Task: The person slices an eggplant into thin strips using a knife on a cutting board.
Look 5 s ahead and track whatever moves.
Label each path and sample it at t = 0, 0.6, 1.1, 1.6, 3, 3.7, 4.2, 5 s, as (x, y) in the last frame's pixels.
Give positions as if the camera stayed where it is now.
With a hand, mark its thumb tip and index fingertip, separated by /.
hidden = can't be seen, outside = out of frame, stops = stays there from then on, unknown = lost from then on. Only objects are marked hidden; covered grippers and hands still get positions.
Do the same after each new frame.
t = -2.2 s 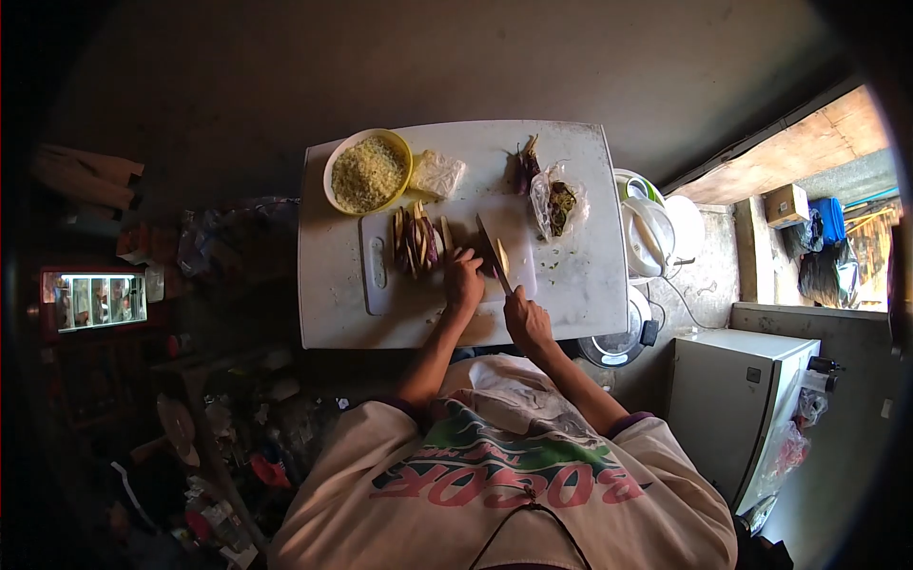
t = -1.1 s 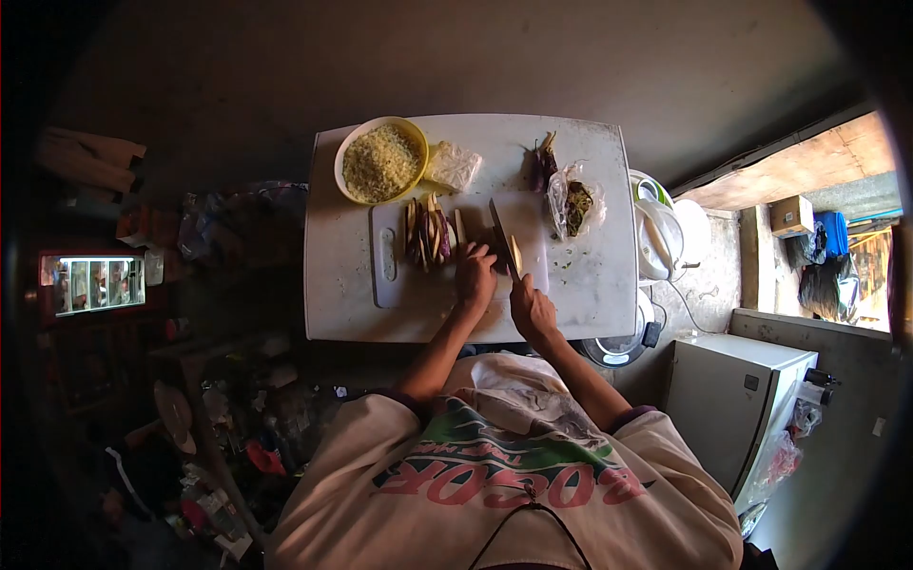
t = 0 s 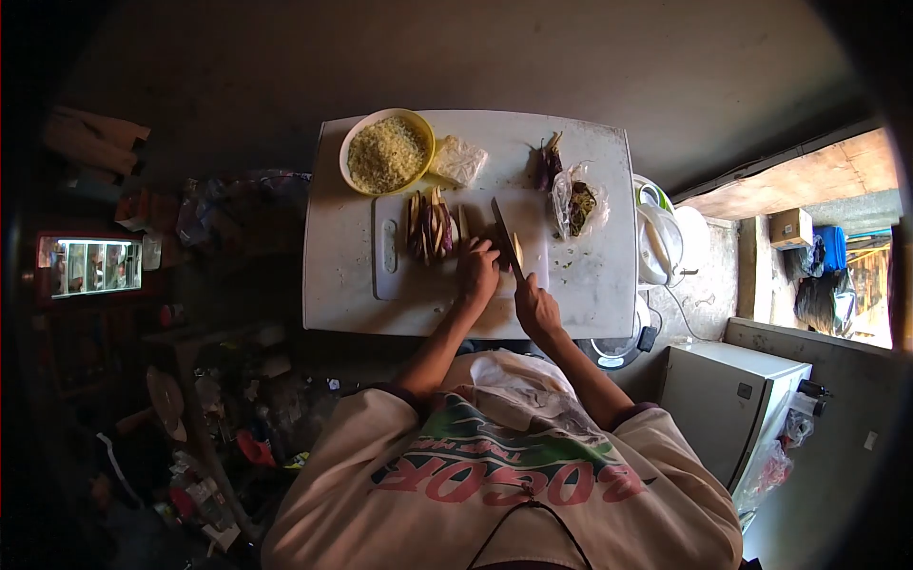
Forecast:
kitchen knife: (506, 241) (507, 236) (505, 228) (513, 254) (493, 253) (462, 236) (524, 226) (564, 188)
partly sliced eggplant piece: (499, 251) (502, 251) (503, 250) (498, 257) (479, 241) (446, 224) hidden hidden
left hand: (492, 261)/(497, 252) (498, 261)/(500, 251) (502, 258)/(502, 250) (501, 262)/(497, 246) (479, 269)/(478, 255) (449, 259)/(444, 244) (499, 225)/(493, 214) (543, 188)/(534, 168)
right hand: (520, 288)/(530, 286) (515, 282)/(525, 282) (517, 273)/(524, 274) (524, 298)/(532, 300) (495, 298)/(504, 301) (464, 279)/(477, 283) (523, 268)/(530, 279) (564, 228)/(571, 240)

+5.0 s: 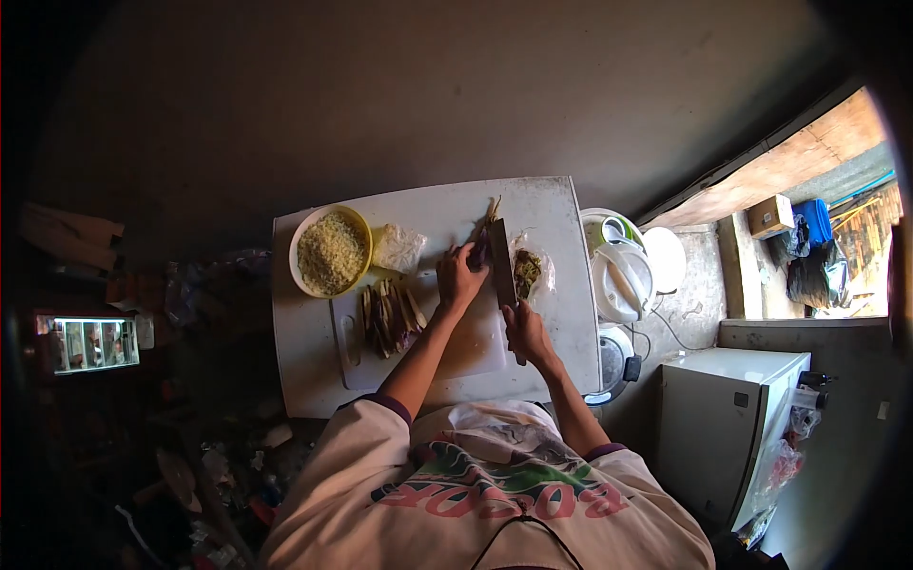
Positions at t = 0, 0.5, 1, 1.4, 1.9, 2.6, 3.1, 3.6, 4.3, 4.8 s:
kitchen knife: (502, 265) (485, 324) (486, 347) (486, 344) (467, 310) (453, 318) (449, 317) (449, 317) (449, 317) (465, 314)
small purple eggplant: (478, 252) (451, 331) (452, 330) (455, 330) (453, 327) (432, 336) (432, 344) (442, 337) (441, 334) (446, 344)
left hand: (483, 266)/(473, 246) (452, 345)/(452, 324) (454, 328)/(459, 319) (454, 328)/(460, 321) (460, 328)/(461, 317) (432, 331)/(436, 334) (427, 333)/(434, 331) (442, 324)/(446, 319) (444, 333)/(439, 326) (447, 338)/(437, 325)
right hand: (506, 308)/(515, 317) (508, 363)/(514, 361) (506, 385)/(516, 381) (505, 384)/(515, 380) (486, 348)/(496, 345) (469, 363)/(479, 353) (478, 331)/(480, 320) (477, 319)/(478, 311) (475, 356)/(486, 338) (474, 366)/(484, 360)

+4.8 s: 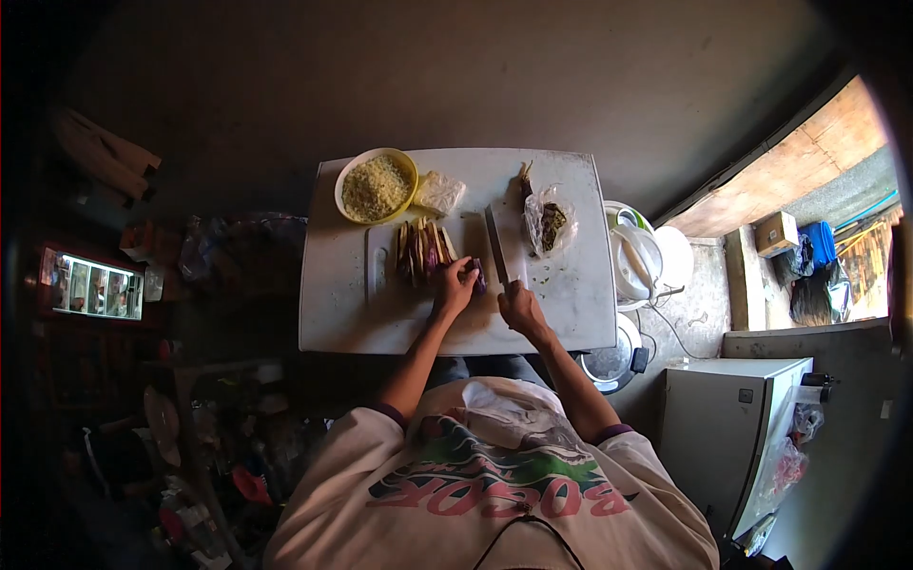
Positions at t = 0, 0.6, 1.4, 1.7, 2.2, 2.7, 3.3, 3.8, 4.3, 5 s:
kitchen knife: (496, 249) (498, 280) (495, 286) (496, 285) (489, 278) (481, 252) (483, 260) (479, 255) (488, 268) (494, 289)
left hand: (478, 269)/(469, 258) (476, 279)/(475, 262) (475, 280)/(475, 271) (477, 280)/(480, 267) (467, 283)/(474, 272) (472, 282)/(475, 277) (471, 282)/(476, 275) stops
right hand: (502, 297)/(511, 294) (512, 325)/(523, 322) (505, 331)/(514, 328) (506, 330)/(516, 329) (499, 323)/(510, 321) (494, 297)/(502, 291) (496, 303)/(503, 300) (495, 298)/(502, 297) (503, 312)/(511, 310) (510, 333)/(517, 330)

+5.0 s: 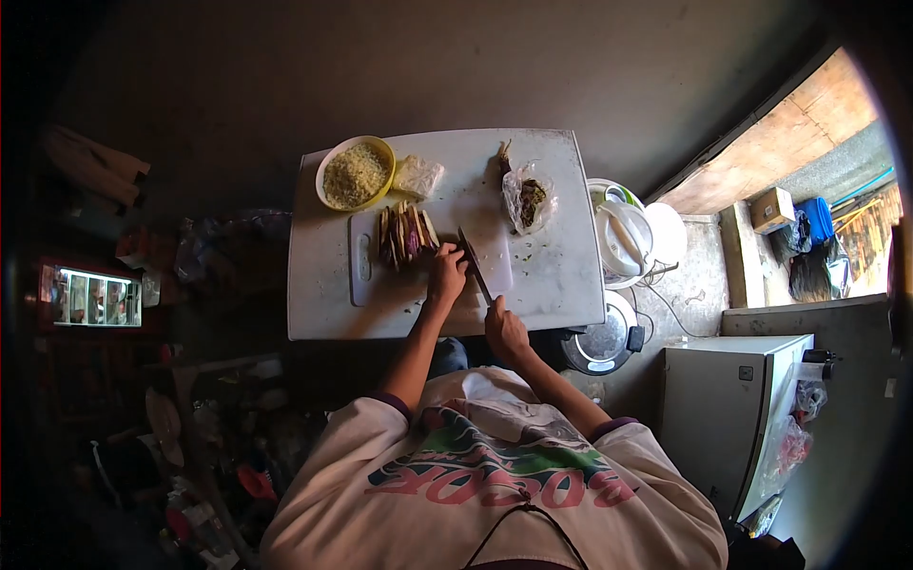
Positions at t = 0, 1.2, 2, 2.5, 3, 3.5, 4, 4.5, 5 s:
kitchen knife: (475, 268) (479, 273) (466, 251) (467, 243) (475, 259) (472, 247) (470, 244) (466, 266) (466, 275)
right hand: (492, 311)/(500, 308) (496, 316)/(505, 313) (485, 289)/(492, 287) (484, 282)/(494, 283) (491, 302)/(500, 301) (488, 287)/(498, 287) (486, 283)/(497, 281) (476, 306)/(489, 306) (476, 315)/(489, 315)

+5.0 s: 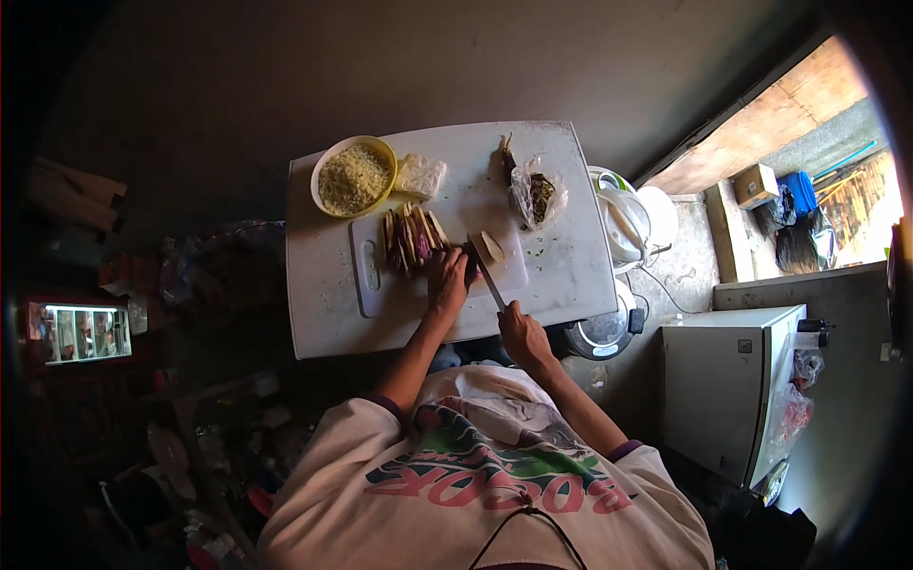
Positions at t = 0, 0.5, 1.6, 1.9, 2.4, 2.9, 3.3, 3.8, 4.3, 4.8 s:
kitchen knife: (486, 276) (487, 272) (477, 252) (478, 253) (471, 242) (471, 245) (466, 238) (465, 237) (467, 240) (472, 247)
left hand: (478, 274)/(467, 257) (458, 269)/(466, 260) (464, 274)/(467, 261) (459, 272)/(465, 262) (461, 274)/(467, 265) stops
right hand: (501, 317)/(513, 316) (503, 316)/(514, 315) (500, 292)/(507, 282) (501, 295)/(508, 286) (492, 282)/(500, 274) (493, 286)/(501, 276) (486, 281)/(496, 263) (487, 278)/(494, 268) (489, 282)/(497, 273) (496, 285)/(504, 280)

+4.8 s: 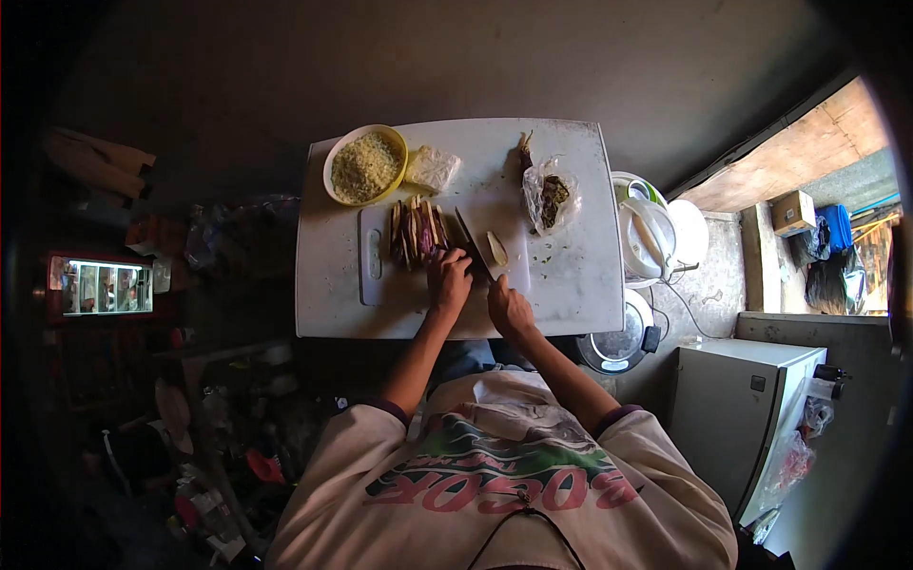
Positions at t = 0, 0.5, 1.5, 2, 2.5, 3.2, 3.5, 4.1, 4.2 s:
right hand: (494, 289)/(503, 284) (494, 279)/(506, 276) (493, 297)/(503, 292) (495, 301)/(505, 294) (491, 298)/(499, 292) (499, 291)/(508, 292) (498, 303)/(510, 302) (500, 307)/(509, 297) (499, 307)/(509, 295)

